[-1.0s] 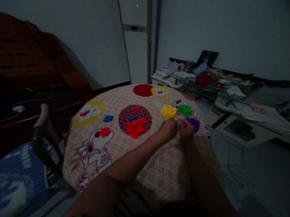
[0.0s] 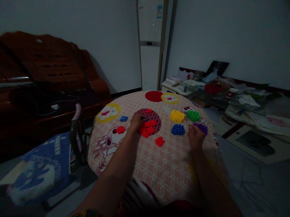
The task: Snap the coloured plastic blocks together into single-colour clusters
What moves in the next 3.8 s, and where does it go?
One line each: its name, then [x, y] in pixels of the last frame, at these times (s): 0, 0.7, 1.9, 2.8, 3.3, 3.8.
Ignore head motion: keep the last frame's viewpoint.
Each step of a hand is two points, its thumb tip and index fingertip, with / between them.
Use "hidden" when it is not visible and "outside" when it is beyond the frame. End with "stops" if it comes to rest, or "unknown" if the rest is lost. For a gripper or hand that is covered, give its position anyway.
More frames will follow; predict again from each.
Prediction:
blue plastic block: [142, 118] [178, 130] [177, 130] hidden hidden hidden
blue plastic block: [124, 119] [124, 119] [124, 119] [132, 116] [136, 114] [170, 123]
left hand: [144, 120]/[143, 119] [176, 134]/[179, 131] [178, 135]/[178, 133] [129, 116]/[126, 114] [137, 116]/[136, 111] [171, 127]/[173, 121]
right hand: [190, 127]/[188, 127] [189, 133]/[186, 137] [187, 134]/[185, 135] [188, 134]/[186, 135] stops

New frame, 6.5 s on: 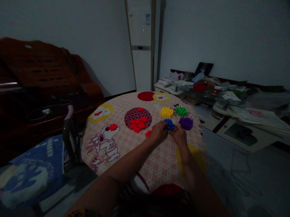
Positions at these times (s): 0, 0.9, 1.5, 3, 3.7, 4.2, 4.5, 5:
blue plastic block: hidden hidden hidden hidden [178, 128] [174, 129] [176, 126] [173, 126]
left hand: [166, 130]/[167, 128] [160, 130]/[161, 122] [161, 130]/[163, 123] [165, 132]/[164, 119] [165, 131]/[164, 120] stops
right hand: [169, 131]/[171, 127] [169, 130]/[171, 129] [168, 129]/[171, 127] [170, 129]/[172, 125] [178, 129]/[180, 128] [175, 131]/[172, 127] [177, 128]/[174, 126] [173, 130]/[171, 126]

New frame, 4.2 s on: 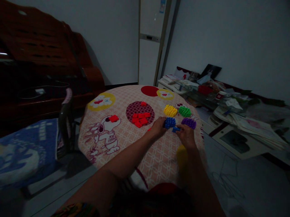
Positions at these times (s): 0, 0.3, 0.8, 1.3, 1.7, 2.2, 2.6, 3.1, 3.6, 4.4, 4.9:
red plastic block: hidden hidden hidden hidden hidden [141, 120] [168, 130] [167, 137] [167, 137] [171, 135] [171, 135]
red plastic block: hidden hidden hidden hidden hidden hidden [147, 115] [147, 115] [149, 116] [166, 131] [168, 134]
left hand: [165, 129]/[167, 119] [166, 129]/[167, 119] [166, 129]/[167, 120] [167, 129]/[168, 121] [162, 127]/[164, 115] [141, 116]/[140, 115] [165, 130]/[166, 127] [163, 132]/[164, 131] [149, 119]/[147, 118] [167, 134]/[166, 132] [167, 139]/[169, 135]
right hand: [177, 131]/[174, 127] [179, 128]/[177, 126] [175, 130]/[174, 125] [174, 129]/[174, 126] [175, 131]/[176, 128] [171, 137]/[169, 137] [174, 136]/[172, 136] [171, 137]/[169, 136] stops

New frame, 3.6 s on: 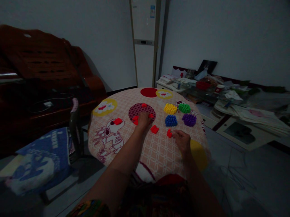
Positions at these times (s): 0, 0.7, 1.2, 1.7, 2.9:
red plastic block: [151, 116] [168, 127] [170, 131] hidden [169, 132]
red plastic block: [146, 121] [146, 121] [146, 121] [151, 118] [170, 127]
left hand: [150, 118]/[149, 118] [169, 130]/[168, 129] [170, 135]/[171, 131] [155, 120]/[156, 120] [170, 123]/[170, 123]

